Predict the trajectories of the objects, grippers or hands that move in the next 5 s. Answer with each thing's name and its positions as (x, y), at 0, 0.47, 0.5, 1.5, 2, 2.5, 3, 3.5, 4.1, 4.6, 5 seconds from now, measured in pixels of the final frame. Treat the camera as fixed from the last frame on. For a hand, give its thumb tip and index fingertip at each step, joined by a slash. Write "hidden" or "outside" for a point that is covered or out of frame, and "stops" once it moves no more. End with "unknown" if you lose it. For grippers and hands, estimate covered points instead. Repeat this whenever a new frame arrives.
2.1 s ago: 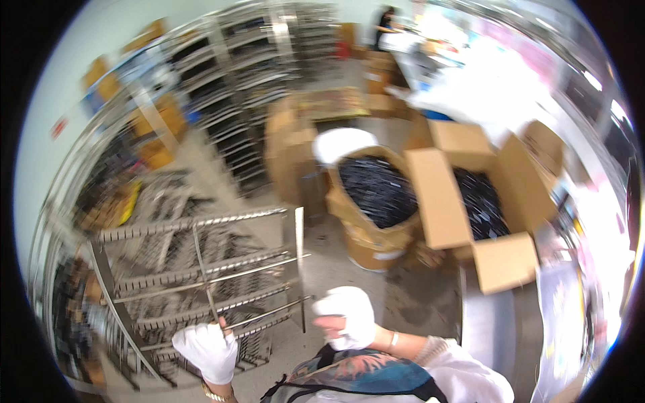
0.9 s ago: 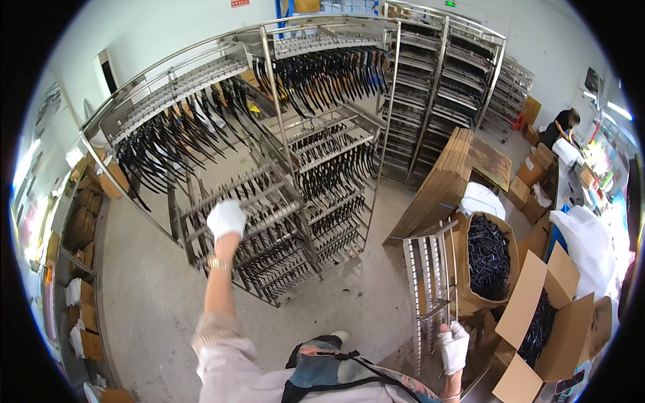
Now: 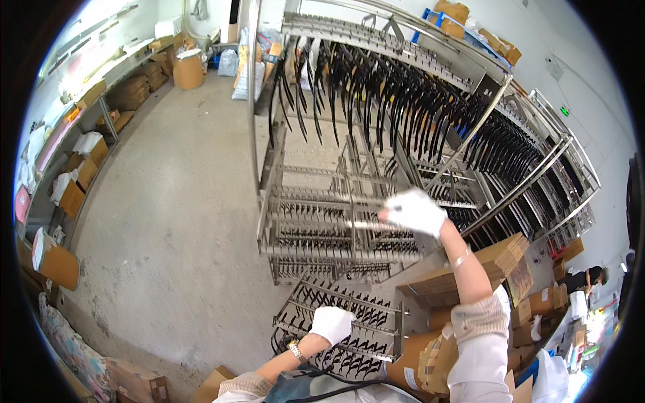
empty metal rack: (338, 212) (349, 170) (349, 170) hidden hidden hidden hidden hidden hidden hidden hidden
metal rack for eyeglass temples: (340, 322) (373, 326) (378, 327) hidden hidden hidden hidden hidden hidden hidden hidden
left hand: (347, 322)/(352, 320) (378, 332)/(380, 332) (381, 334)/(382, 334) unknown
right hand: (377, 212)/(389, 218) (430, 288)/(436, 281) (442, 306)/(449, 298) unknown

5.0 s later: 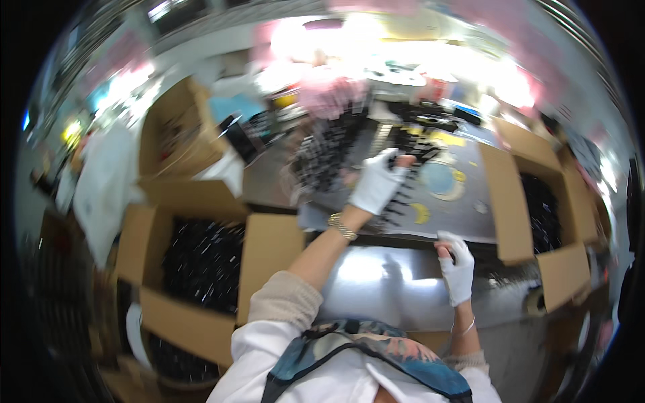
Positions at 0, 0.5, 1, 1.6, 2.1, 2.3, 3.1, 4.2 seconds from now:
metal rack for eyeglass temples: (361, 166) (361, 166) (361, 166) (361, 166) (361, 166) (361, 166) (364, 166) (398, 175)
bunch of black eyeglass temples: hidden hidden (424, 136) (429, 169) (471, 201) (544, 169) hidden hidden
bunch of black eyeglass temples: hidden hidden (394, 125) (387, 122) (391, 124) (400, 126) (426, 143) (226, 247)
left hand: (408, 168)/(402, 168) (242, 253)/(226, 223) (410, 131)/(387, 106) (404, 116)/(399, 123) (404, 120)/(400, 123) (411, 124)/(403, 125) (431, 144)/(430, 139) (236, 250)/(228, 240)
right hand: (441, 245)/(440, 241) (411, 244)/(412, 239) (412, 130)/(446, 128) (447, 156)/(435, 153) (467, 184)/(461, 192) (531, 170)/(542, 171) (398, 187)/(392, 187) (433, 171)/(436, 172)

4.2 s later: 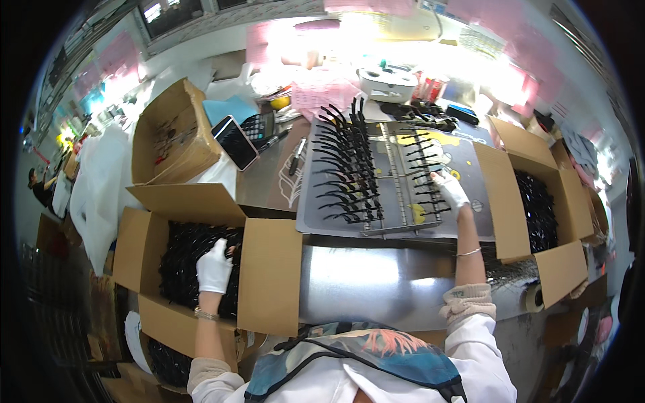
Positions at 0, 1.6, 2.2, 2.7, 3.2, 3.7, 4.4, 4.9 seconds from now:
bunch of black eyeglass temples: hidden (356, 167) (333, 170) hidden hidden hidden hidden hidden
bunch of black eyeglass temples: hidden hidden hidden hidden (380, 122) (388, 117) (407, 166) (548, 166)
bunch of black eyeglass temples: hidden hidden hidden hidden (350, 121) (344, 125) (361, 120) (380, 133)
left hand: (234, 255)/(226, 245) (370, 162)/(361, 161) (340, 147)/(344, 169) (234, 252)/(213, 221) (366, 122)/(357, 112) (359, 116)/(354, 124) (374, 116)/(368, 116) (395, 131)/(387, 132)
right hand: (430, 171)/(433, 172) (362, 234)/(369, 231) (523, 169)/(538, 156) (383, 180)/(404, 157) (364, 124)/(393, 116) (379, 111)/(381, 117) (382, 154)/(381, 165) (538, 161)/(551, 159)

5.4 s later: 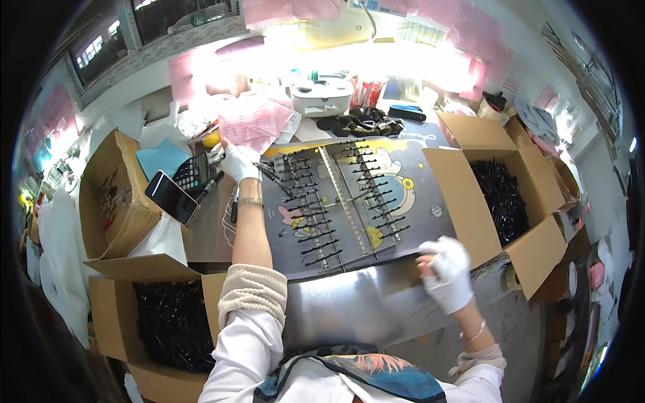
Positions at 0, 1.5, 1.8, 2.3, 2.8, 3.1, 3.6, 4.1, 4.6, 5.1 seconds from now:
metal rack for eyeglass temples: (340, 201) (195, 330) outside outside outside outside outside outside outside outside
thin metal wires: hidden hidden hidden hidden outside (179, 376) outside outside outside (346, 390)
left hand: (222, 139)/(236, 153) outside outside unknown
right hand: (422, 266)/(426, 261) (297, 249)/(277, 228) (168, 375)/(155, 353) outside outside (172, 365)/(177, 365) outside outside outside (343, 364)/(341, 371)

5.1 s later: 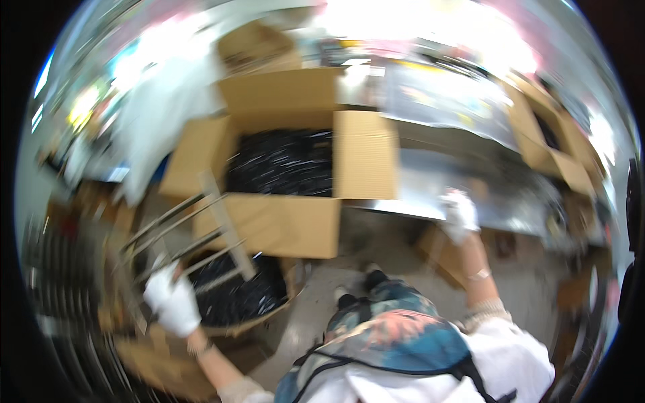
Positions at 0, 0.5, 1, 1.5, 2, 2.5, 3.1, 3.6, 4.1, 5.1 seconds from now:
metal rack for eyeglass temples: (181, 252) (322, 148) (446, 111) (403, 399) outside outside outside hidden hidden hidden
metal rack for eyeglass temples: hidden hidden hidden hidden hidden hidden hidden hidden (489, 377) (440, 82)
thin metal wires: (443, 232) (488, 194) hidden hidden hidden hidden hidden hidden hidden hidden
left hand: (176, 270)/(175, 276) (254, 186)/(245, 213) (408, 137)/(410, 145) (399, 398)/(400, 402) outside outside unknown
right hand: (448, 197)/(446, 202) (502, 182)/(499, 179) (447, 187)/(442, 191) (389, 262)/(386, 263) (386, 324)/(382, 318) (384, 339)/(380, 332) (390, 336)/(385, 331) (403, 305)/(397, 303) (499, 302)/(443, 273) (434, 112)/(432, 106)

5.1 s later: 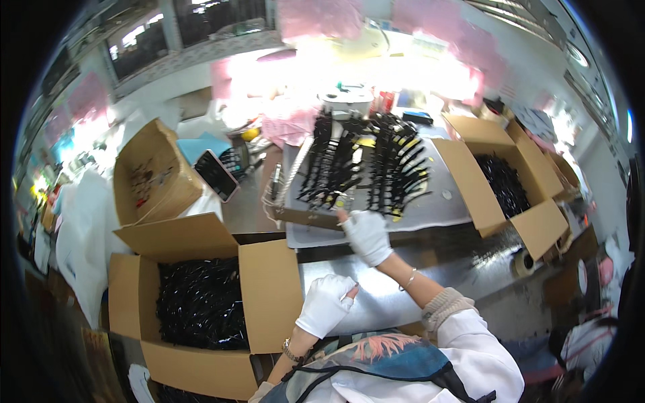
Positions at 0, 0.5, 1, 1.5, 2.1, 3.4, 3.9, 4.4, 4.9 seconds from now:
metal rack for eyeglass temples: (353, 173) (345, 182) (345, 182) (345, 182) (345, 182) (346, 182) (370, 179) stops
bunch of black eyeglass temples: hidden hidden (398, 192) (397, 242) (395, 242) hidden hidden hidden hidden
left hand: (356, 292)/(352, 289) (366, 224)/(346, 204) (368, 176)/(367, 181) (368, 175)/(367, 186) (356, 171)/(354, 184) (310, 225)/(272, 190) (355, 213)/(327, 182) (344, 217)/(327, 187) (345, 221)/(324, 180)
right hand: (347, 221)/(343, 214) (380, 231)/(409, 212) (389, 179)/(388, 185) (398, 207)/(399, 214) (385, 218)/(384, 231) (363, 235)/(364, 232) (408, 226)/(420, 212) (343, 187)/(356, 172) (353, 199)/(361, 176)

